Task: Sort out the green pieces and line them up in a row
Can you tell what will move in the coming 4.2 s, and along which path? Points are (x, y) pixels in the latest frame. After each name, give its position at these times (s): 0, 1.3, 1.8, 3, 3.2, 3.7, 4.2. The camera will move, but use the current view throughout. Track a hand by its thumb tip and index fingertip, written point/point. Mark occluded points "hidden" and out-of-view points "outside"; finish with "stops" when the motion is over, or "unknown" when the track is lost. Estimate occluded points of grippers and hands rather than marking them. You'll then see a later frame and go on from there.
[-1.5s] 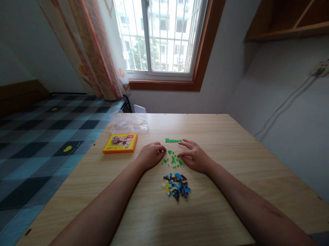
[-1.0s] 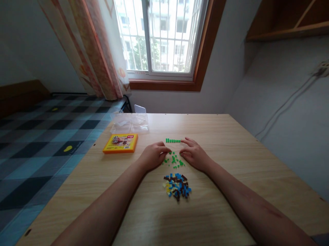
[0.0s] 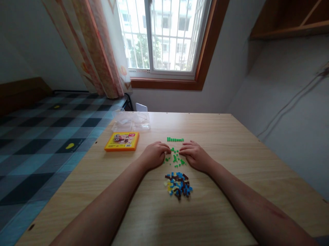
small green brick: hidden hidden (177, 156) (189, 140) (188, 138) (184, 140) (184, 140)
left hand: (163, 153)/(172, 154) (166, 155)/(171, 155) (172, 158)/(175, 158) (165, 148)/(168, 148) (165, 147)/(168, 148) (164, 146)/(167, 144) (164, 147)/(168, 144)
right hand: (186, 154)/(178, 156) (184, 157)/(179, 157) (182, 157)/(177, 157) (191, 141)/(189, 142) (190, 138)/(188, 139) (188, 140)/(185, 141) (187, 141)/(184, 141)

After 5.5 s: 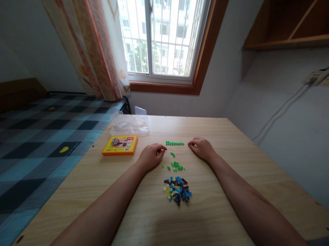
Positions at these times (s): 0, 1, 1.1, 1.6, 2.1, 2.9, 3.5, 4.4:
small green brick: (172, 154) (172, 154) (172, 154) (172, 154) (173, 153) (186, 144) stops
right hand: (190, 145)/(188, 146) (187, 144)/(185, 145) (187, 144)/(185, 145) (184, 147)/(180, 147) (180, 153)/(173, 152) (189, 144)/(187, 145) (186, 146)/(184, 146) (191, 144)/(190, 145)

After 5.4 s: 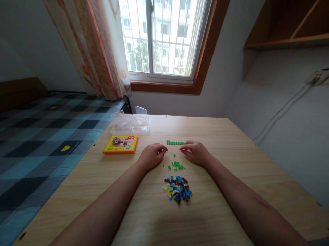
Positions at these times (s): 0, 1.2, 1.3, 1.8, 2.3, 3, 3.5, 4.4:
small green brick: (175, 156) (191, 143) stops
left hand: (164, 151)/(167, 152) (164, 151)/(167, 152) (164, 151)/(167, 152) (164, 151)/(167, 152) (164, 151)/(167, 152) (164, 151)/(167, 152) (166, 159)/(165, 160) (163, 162)/(163, 160)
right hand: (183, 150)/(180, 150) (193, 143)/(191, 143) (193, 143)/(191, 143) (193, 143)/(191, 143) (193, 143)/(191, 143) (195, 139)/(195, 143) (199, 139)/(207, 142) (196, 143)/(199, 155)

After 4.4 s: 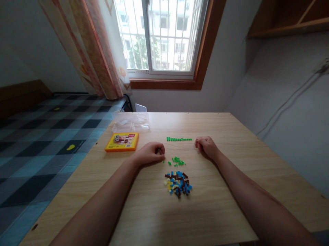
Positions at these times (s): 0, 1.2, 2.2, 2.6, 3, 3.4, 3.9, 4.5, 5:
small green brick: hidden hidden hidden hidden hidden (178, 158) (178, 158) (182, 152) (182, 151)
left hand: (163, 158)/(163, 156) (166, 159)/(163, 158) (166, 159)/(164, 158) (168, 156)/(171, 156) (171, 157)/(176, 158) (169, 155)/(175, 157) (167, 155)/(173, 160) (169, 156)/(177, 159) (168, 151)/(170, 153)
right hand: (196, 138)/(199, 150) (183, 159)/(190, 159) (184, 157)/(182, 157) (184, 153)/(181, 155) (184, 153)/(180, 153) (181, 159)/(178, 159) (181, 159)/(178, 160) (186, 149)/(184, 150) (185, 152)/(182, 153)

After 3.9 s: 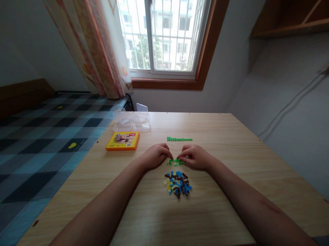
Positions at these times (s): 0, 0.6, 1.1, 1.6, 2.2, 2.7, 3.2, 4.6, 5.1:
small green brick: (178, 159) (182, 152) (182, 151) (179, 151) stops
left hand: (167, 155)/(173, 160) (169, 156)/(177, 159) (168, 151)/(170, 153) stops
right hand: (181, 159)/(178, 160) (186, 149)/(184, 151) (185, 152)/(182, 153) (181, 152)/(178, 153) (180, 160)/(178, 163) (179, 160)/(176, 161) (182, 155)/(181, 156) stops

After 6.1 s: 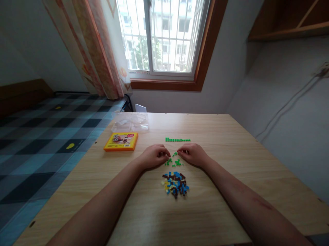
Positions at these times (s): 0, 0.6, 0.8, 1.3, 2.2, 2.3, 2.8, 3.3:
left hand: (167, 157)/(171, 158) (167, 155)/(169, 156) (170, 157)/(169, 157) (170, 156)/(167, 156) (170, 160)/(168, 158) (170, 161)/(168, 158) (167, 159)/(167, 159) (162, 162)/(166, 159)
right hand: (179, 153)/(178, 154) (181, 155)/(179, 156) (180, 157)/(181, 158) (178, 159)/(183, 158) (181, 162)/(184, 161) (182, 163)/(184, 161) (185, 160)/(184, 160) (185, 161)/(185, 162)

